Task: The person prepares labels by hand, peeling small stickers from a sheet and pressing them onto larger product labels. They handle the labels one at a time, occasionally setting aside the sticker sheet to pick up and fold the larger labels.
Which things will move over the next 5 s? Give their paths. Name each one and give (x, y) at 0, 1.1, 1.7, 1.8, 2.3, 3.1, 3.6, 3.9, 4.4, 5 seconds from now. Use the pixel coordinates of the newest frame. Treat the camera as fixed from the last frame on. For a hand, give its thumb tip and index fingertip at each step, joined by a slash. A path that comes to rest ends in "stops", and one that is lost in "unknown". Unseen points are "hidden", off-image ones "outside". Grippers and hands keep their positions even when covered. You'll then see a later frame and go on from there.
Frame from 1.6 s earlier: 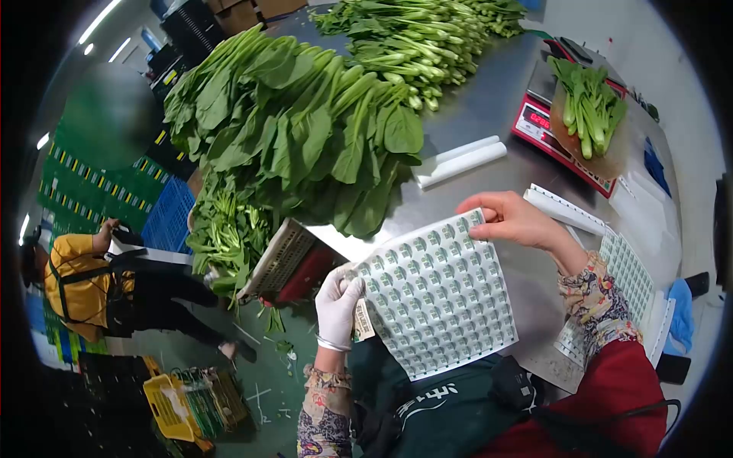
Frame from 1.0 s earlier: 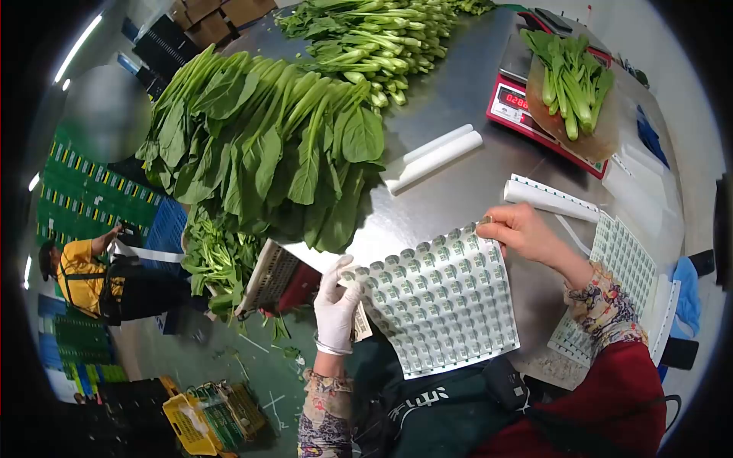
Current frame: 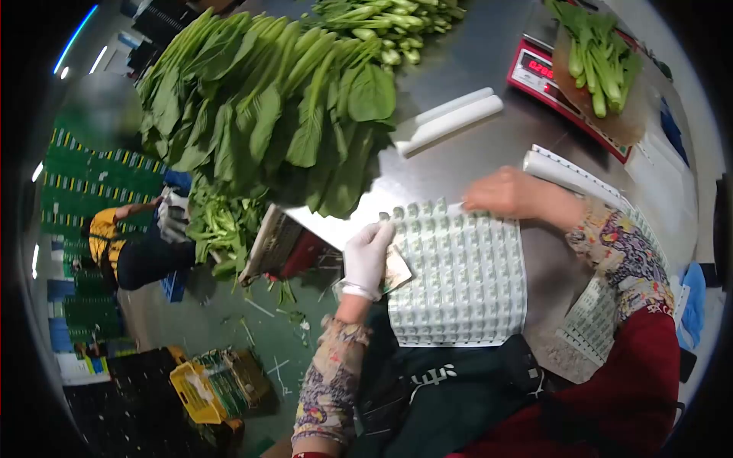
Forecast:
sheet of small round stickers: (456, 278) (455, 237) stops
long strip of green and white product labels: (396, 269) (268, 386) (281, 395) (284, 393) (282, 370) (280, 347) (291, 357) (289, 358) (292, 355) (309, 342)
small round stickers (first bunch): hidden (227, 362) (227, 364) (227, 355) (234, 337) (254, 325) (259, 311) hidden hidden hidden
left hand: (387, 224)/(391, 225) (263, 384)/(262, 367) (281, 393)/(282, 376) (283, 392)/(283, 375) (277, 382)/(284, 375) (280, 363)/(290, 358) (295, 365)/(304, 361) (284, 359)/(294, 357) (289, 360)/(300, 357) (294, 345)/(302, 345)
right hand: (475, 207)/(472, 200) (276, 401)/(231, 367) (277, 397)/(227, 364) (279, 391)/(229, 356) (268, 382)/(240, 331) (280, 364)/(263, 319) (275, 345)/(271, 315) (299, 372)/(302, 361) (291, 359)/(302, 360) (297, 320)/(294, 306)

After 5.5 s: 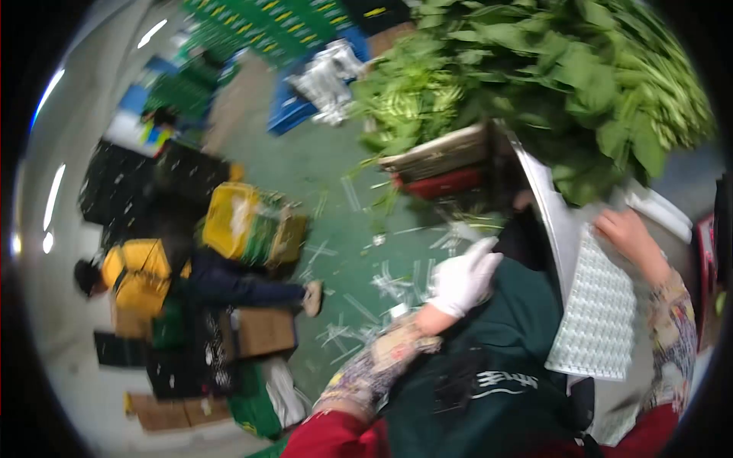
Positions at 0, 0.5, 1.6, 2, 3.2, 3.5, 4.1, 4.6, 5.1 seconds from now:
sheet of small round stickers: (598, 307) (588, 324) (586, 312) stops
long strip of green and white product labels: (474, 263) (495, 252) (447, 262) (433, 295) (457, 278) (447, 291) (440, 282) (446, 289) (442, 284)
small round stickers (second bunch): hidden hidden (442, 196) (427, 236) (494, 200) (454, 246) (443, 254) (465, 245) (461, 268)
left hand: (493, 260)/(489, 246) (584, 256)/(583, 252) (415, 267)/(425, 266) (421, 274)/(426, 275) (440, 289)/(446, 291) (436, 280)/(440, 281) (426, 273)/(434, 274) (433, 279)/(439, 278) (435, 276)/(442, 279)
right hand: (596, 235)/(602, 228) (605, 251)/(609, 249) (476, 245)/(450, 206) (440, 292)/(433, 243) (471, 247)/(495, 206) (446, 303)/(461, 257) (448, 300)/(449, 259) (453, 292)/(470, 252) (462, 277)/(464, 276)

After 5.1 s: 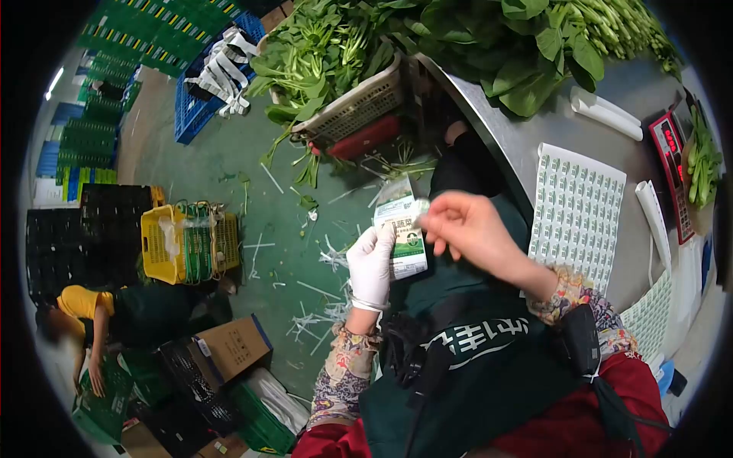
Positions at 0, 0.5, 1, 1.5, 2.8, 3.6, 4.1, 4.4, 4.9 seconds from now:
sheet of small round stickers: (576, 219) (576, 219) (576, 219) (576, 219) (563, 219) (579, 209) (587, 215) (601, 213) (612, 221)
long strip of green and white product labels: (402, 235) (406, 234) (405, 234) (405, 239) (463, 232) (472, 219) (490, 213) (503, 211) (515, 213)
left hand: (391, 228)/(399, 229) (392, 223)/(399, 226) (394, 236)/(404, 235) (386, 231)/(396, 232) (486, 191)/(475, 151) (489, 162)/(485, 141) (498, 156)/(500, 161) (511, 161)/(513, 159) (526, 165)/(526, 156)
right hand: (425, 218)/(426, 217) (415, 248)/(424, 235) (426, 218)/(429, 227) (434, 242)/(451, 258) (552, 155)/(552, 151) (604, 177)/(597, 165) (612, 183)/(608, 191) (606, 178)/(598, 165) (596, 176)/(595, 163)

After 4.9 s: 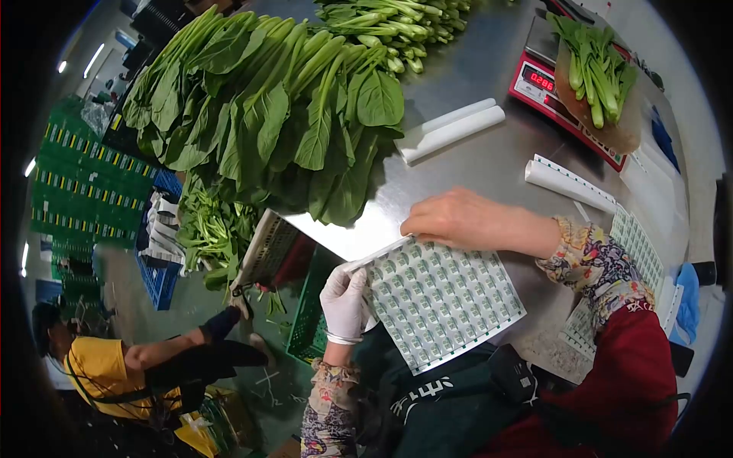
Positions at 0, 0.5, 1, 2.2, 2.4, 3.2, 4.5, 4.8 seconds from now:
sheet of small round stickers: (441, 298) (435, 295) (435, 294) (440, 298) (443, 303) (413, 296) stops
long strip of green and white product labels: (370, 319) hidden hidden (330, 331) (329, 332) (293, 366) (294, 384) (278, 358)
small round stickers (third bunch): hidden hidden hidden (471, 195) (460, 166) (251, 331) (264, 359) (256, 313)
left hand: (361, 273)/(360, 262) (352, 264)/(358, 264) (354, 260)/(360, 260) (377, 251)/(383, 258) (376, 251)/(384, 255) (285, 373)/(292, 364) (276, 375)/(284, 366) (281, 375)/(282, 362)
right hand: (425, 244)/(416, 232) (445, 234)/(430, 212) (468, 223)/(463, 209) (468, 190)/(466, 188) (470, 171)/(460, 154) (295, 345)/(261, 337) (296, 389)/(273, 359) (275, 359)/(268, 324)

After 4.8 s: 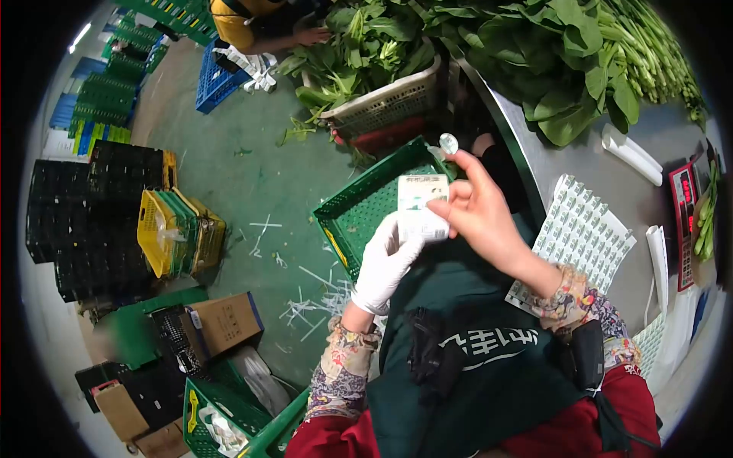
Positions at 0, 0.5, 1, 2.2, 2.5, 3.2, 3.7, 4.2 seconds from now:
long strip of green and white product labels: (423, 210) (403, 242) (394, 229) (396, 243) (406, 241) (447, 193) (440, 191) (405, 202)
small round stickers (third bunch): (448, 144) (431, 156) (412, 169) hidden hidden hidden hidden hidden
left hand: (411, 232)/(413, 217) (389, 231)/(394, 231) (382, 232)/(385, 223) (381, 240)/(390, 229) (394, 236)/(401, 227) (351, 364)/(346, 359) (346, 397)/(344, 399) (340, 243)/(339, 223)
right hand: (433, 209)/(440, 166) (413, 249)/(419, 246) (406, 235)/(413, 174) (406, 262)/(435, 254) (414, 244)/(412, 239) (458, 181)/(446, 178) (442, 180)/(431, 177) (421, 185)/(416, 194)

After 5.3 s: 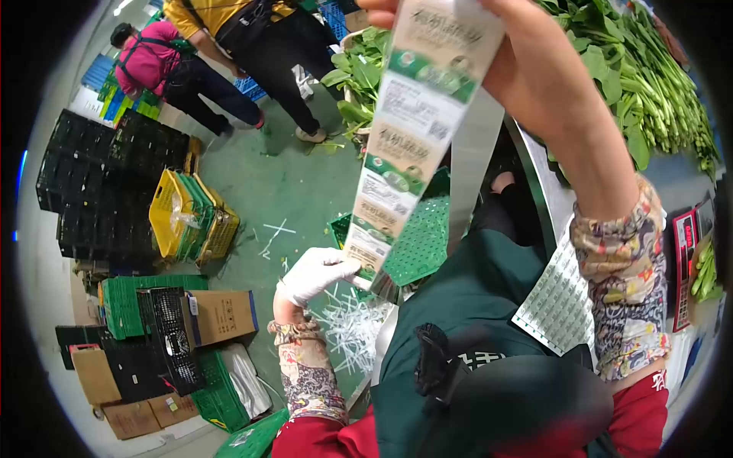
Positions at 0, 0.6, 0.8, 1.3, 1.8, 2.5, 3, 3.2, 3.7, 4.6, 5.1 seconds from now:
sheet of small round stickers: (559, 295) (559, 295) (559, 295) (559, 295) (559, 295) (590, 292) (586, 283) (591, 280) (601, 282) (613, 267) (613, 267)
long strip of green and white product labels: (407, 149) (372, 162) (412, 157) (416, 212) (414, 234) (441, 244) (521, 260) (525, 258) (520, 247) (508, 224) (461, 224)
small round stickers (fourth bunch): hidden hidden hidden hidden hidden hidden hidden hidden hidden (585, 183) (469, 166)
left hand: (355, 268)/(360, 266) (337, 278)/(340, 277) (343, 284)/(347, 282) (324, 267)/(334, 257) (411, 266)/(417, 245) (435, 228)/(437, 225) (559, 229)/(559, 208) (564, 219)/(563, 218) (567, 218)/(563, 224) (506, 170)/(500, 154) (445, 228)/(442, 212)
right hand: outside outside outside/(349, 14) (413, 163)/(409, 168) (569, 442)/(526, 453) (609, 251)/(611, 236) (596, 249)/(593, 241) (598, 239)/(594, 226) (580, 220)/(583, 216) (576, 246)/(598, 188) (495, 204)/(482, 170)

